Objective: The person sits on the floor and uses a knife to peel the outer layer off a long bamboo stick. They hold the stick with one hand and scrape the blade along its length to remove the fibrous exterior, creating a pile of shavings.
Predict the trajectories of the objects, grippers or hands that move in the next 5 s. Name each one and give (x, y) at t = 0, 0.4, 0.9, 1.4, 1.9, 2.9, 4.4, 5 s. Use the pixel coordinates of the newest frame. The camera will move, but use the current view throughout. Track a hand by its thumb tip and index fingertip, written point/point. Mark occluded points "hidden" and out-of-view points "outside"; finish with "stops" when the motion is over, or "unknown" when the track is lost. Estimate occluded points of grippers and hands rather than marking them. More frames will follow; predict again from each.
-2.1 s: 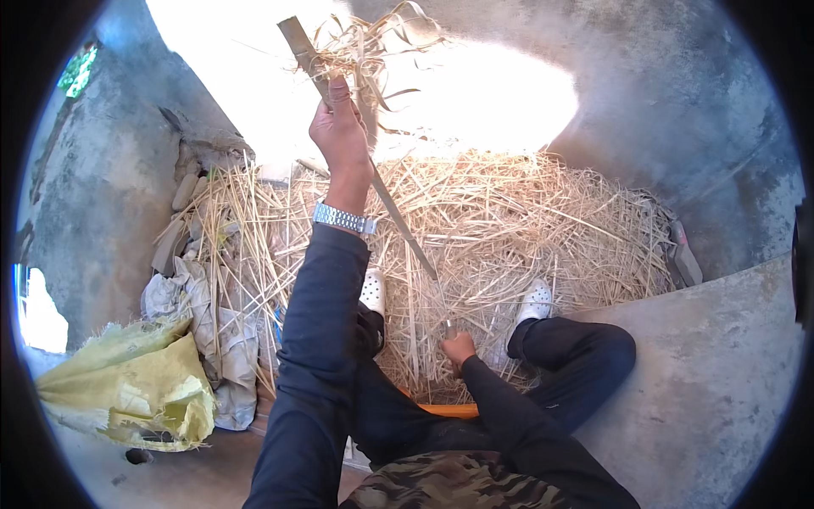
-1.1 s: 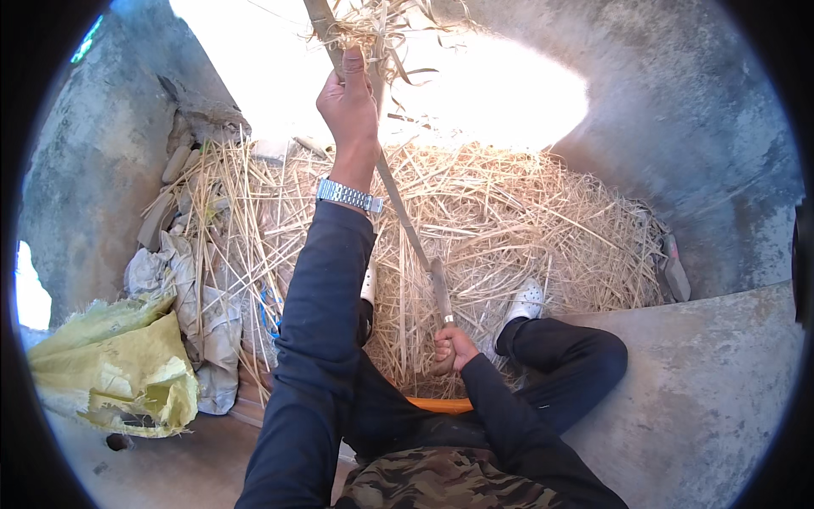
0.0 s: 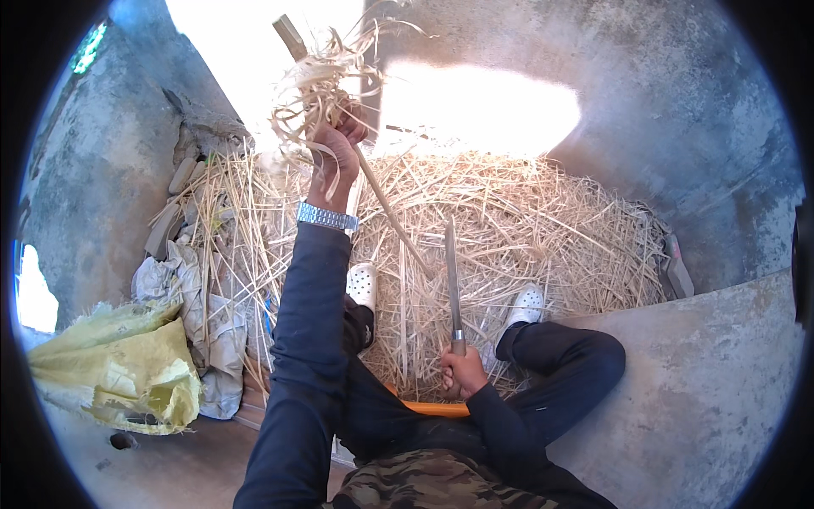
long bamboo strip with curly shavings: (360, 155) (376, 155) (369, 153) (377, 155) (371, 157) (384, 157) (363, 159) (363, 158)
long knife with dark handle: (455, 303) (419, 263) (420, 272) (419, 282) (428, 292) (420, 274) (437, 308) (435, 310)
left hand: (321, 90)/(335, 120) (341, 111)/(348, 135) (331, 108)/(349, 112) (346, 113)/(360, 107) (336, 101)/(349, 114) (344, 105)/(365, 133) (327, 106)/(337, 136) (330, 101)/(349, 121)
right hand: (443, 360)/(444, 358) (412, 324)/(417, 324) (414, 319)/(416, 321) (418, 331)/(423, 332) (422, 333)/(425, 332) (413, 313)/(418, 317) (438, 336)/(441, 336) (434, 336)/(438, 334)

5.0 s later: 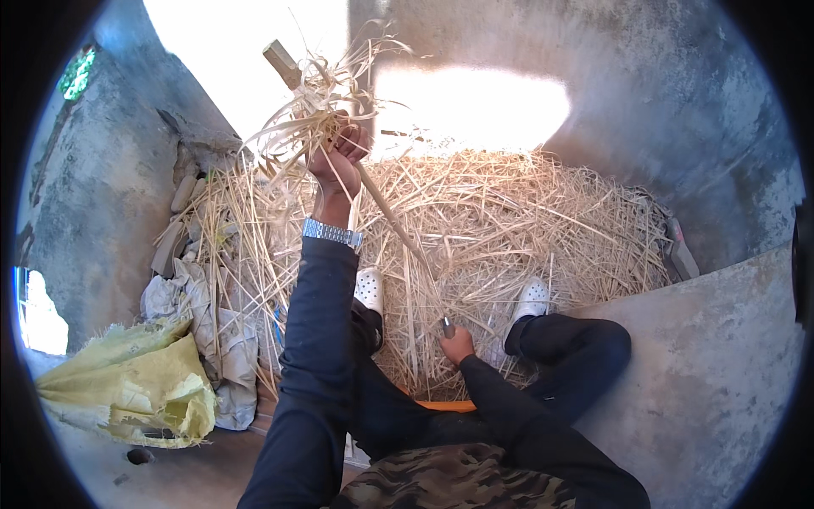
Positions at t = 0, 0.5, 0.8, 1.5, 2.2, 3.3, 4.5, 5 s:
long bamboo strip with curly shavings: (356, 165) (349, 169) (348, 176) (355, 178) (342, 183) stops
long knife with dark handle: (441, 308) (441, 303) (447, 316) (429, 306) (392, 279) (410, 269) (439, 300) (449, 314)
left hand: (319, 113)/(340, 131) (297, 117)/(322, 145) (289, 126)/(316, 148) (338, 154)/(329, 135) (297, 164)/(307, 146) (321, 152)/(315, 133) (302, 141)/(305, 129) (289, 141)/(296, 128)
right hand: (442, 334)/(446, 332) (443, 339)/(446, 343) (452, 346)/(458, 347) (425, 333)/(429, 334) (408, 322)/(413, 320) (408, 326)/(411, 330) (441, 338)/(443, 340) (451, 342)/(454, 341)

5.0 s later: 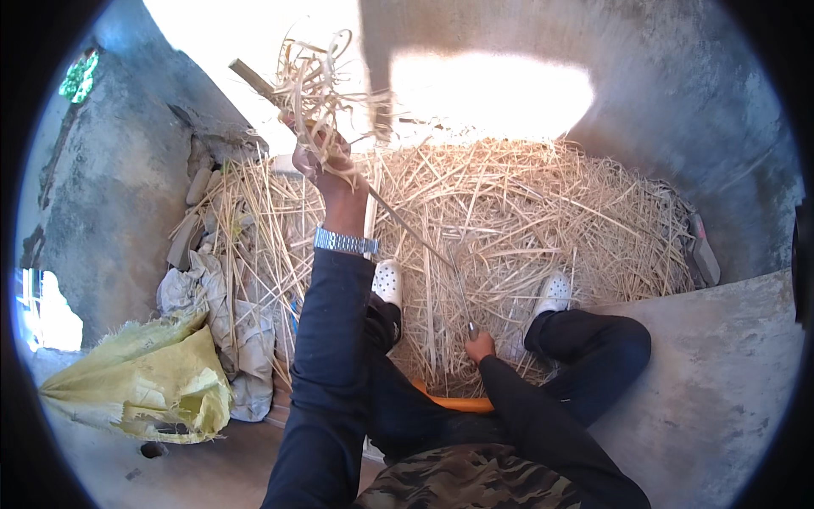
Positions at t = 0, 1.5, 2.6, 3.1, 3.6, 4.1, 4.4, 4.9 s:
long bamboo strip with curly shavings: (352, 176) (335, 186) (327, 181) (320, 176) (331, 175) (324, 175) (334, 175) (335, 169)
long knife with dark handle: (466, 309) (460, 297) (389, 266) (403, 270) (426, 275) (432, 278) (441, 286) (440, 283)
left hand: (295, 137)/(302, 123) (269, 128)/(290, 150) (265, 140)/(283, 159) (274, 136)/(282, 162) (285, 164)/(286, 174) (270, 163)/(277, 151) (278, 157)/(278, 140) (297, 151)/(298, 146)
right hand: (467, 337)/(470, 336) (456, 325)/(460, 317) (392, 311)/(397, 300) (407, 313)/(409, 304) (423, 312)/(426, 312) (437, 315)/(441, 318) (441, 313)/(446, 313) (446, 312)/(451, 307)

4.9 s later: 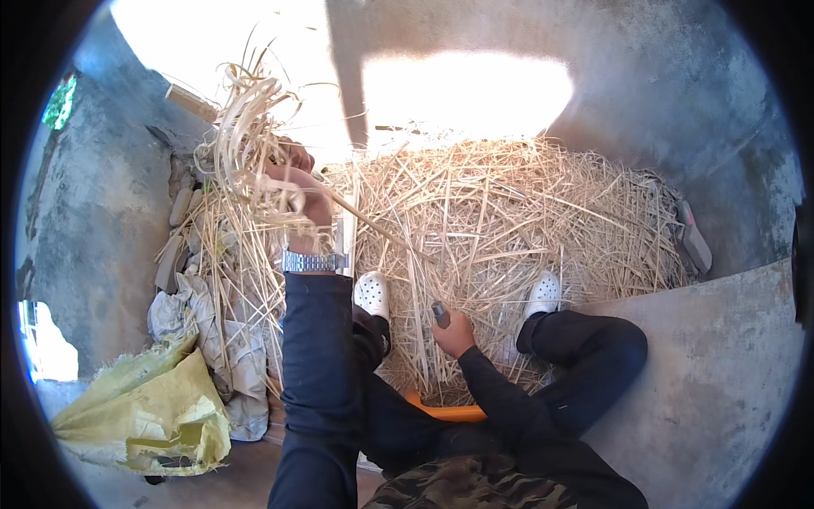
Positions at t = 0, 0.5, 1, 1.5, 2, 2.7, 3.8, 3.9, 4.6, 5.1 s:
long knife with dark handle: (431, 293) (436, 292) (445, 298) (456, 311) (451, 310) (451, 302) (381, 277) (389, 277) (383, 276) (427, 298)
left hand: (276, 167)/(276, 162) (321, 173)/(325, 160) (304, 150)/(302, 143) (285, 144)/(294, 157) (266, 150)/(273, 172) (270, 172)/(271, 194) (240, 151)/(267, 178) (249, 152)/(276, 182) (253, 160)/(275, 183) (268, 156)/(284, 171)
right hand: (439, 322)/(443, 317) (437, 325)/(441, 317) (444, 330)/(448, 330) (451, 330)/(456, 329) (448, 334)/(454, 333) (451, 337)/(451, 341) (395, 325)/(397, 319) (401, 321)/(403, 314) (410, 328)/(414, 324) (430, 327)/(434, 325)

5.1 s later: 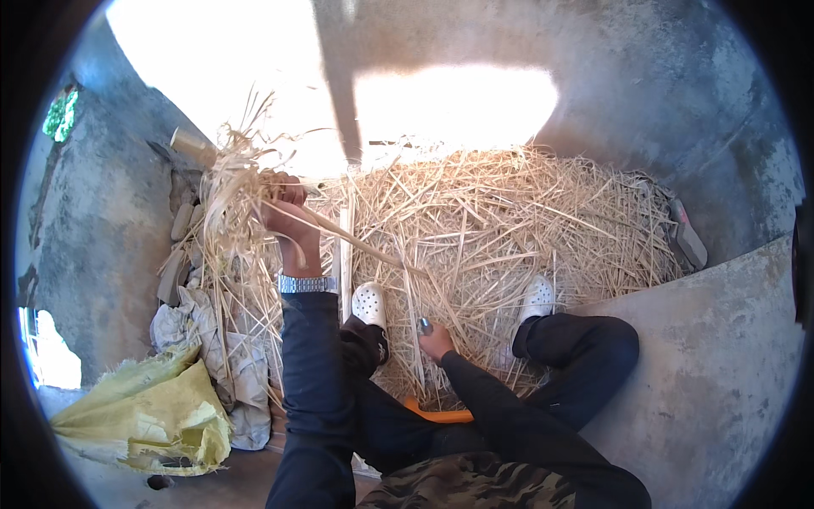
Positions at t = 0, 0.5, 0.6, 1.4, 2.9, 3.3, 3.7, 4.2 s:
long knife with dark handle: (418, 305) (427, 301) (419, 304) (432, 313) (441, 299) (370, 288) (376, 289) (420, 291)
left hand: (260, 175)/(275, 188) (266, 171)/(277, 190) (266, 179)/(276, 195) (244, 171)/(262, 187) (228, 195)/(266, 210) (234, 197)/(258, 219) (242, 194)/(267, 220) (260, 188)/(282, 217)
right hand: (422, 333)/(426, 331) (430, 328)/(434, 328) (423, 331)/(424, 325) (438, 345)/(443, 344) (434, 335)/(439, 337) (392, 343)/(397, 337) (402, 338)/(407, 339) (422, 336)/(426, 334)

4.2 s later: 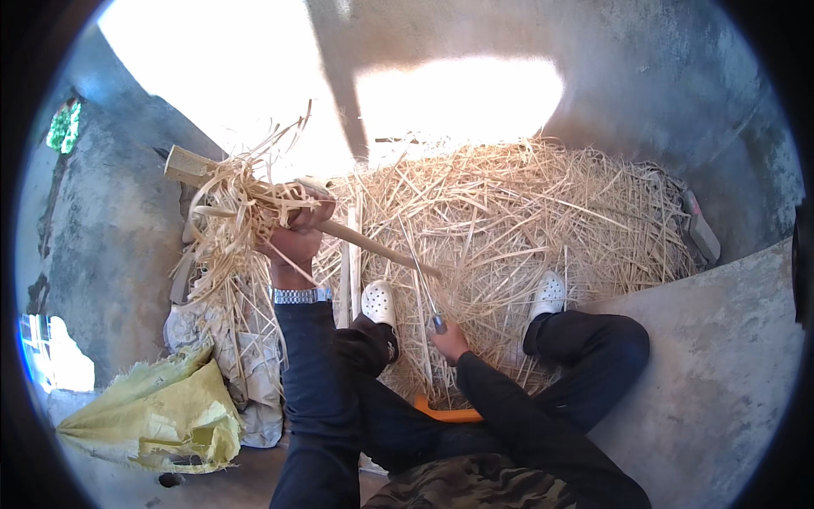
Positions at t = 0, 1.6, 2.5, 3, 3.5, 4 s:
long bamboo strip with curly shavings: (313, 221) (310, 212) (313, 208) (324, 203) (310, 211) (293, 207)
long knife with dark handle: (426, 290) (448, 310) (456, 306) (460, 304) (454, 312) (446, 285)
left hand: (254, 197)/(278, 223) (229, 196)/(274, 210) (240, 193)/(286, 200) (251, 182)/(290, 194) (245, 176)/(284, 197) (244, 160)/(271, 177)
right hand: (429, 335)/(433, 333) (445, 338)/(448, 337) (457, 338)/(462, 336) (458, 333)/(462, 332) (446, 341)/(447, 342) (438, 336)/(442, 340)

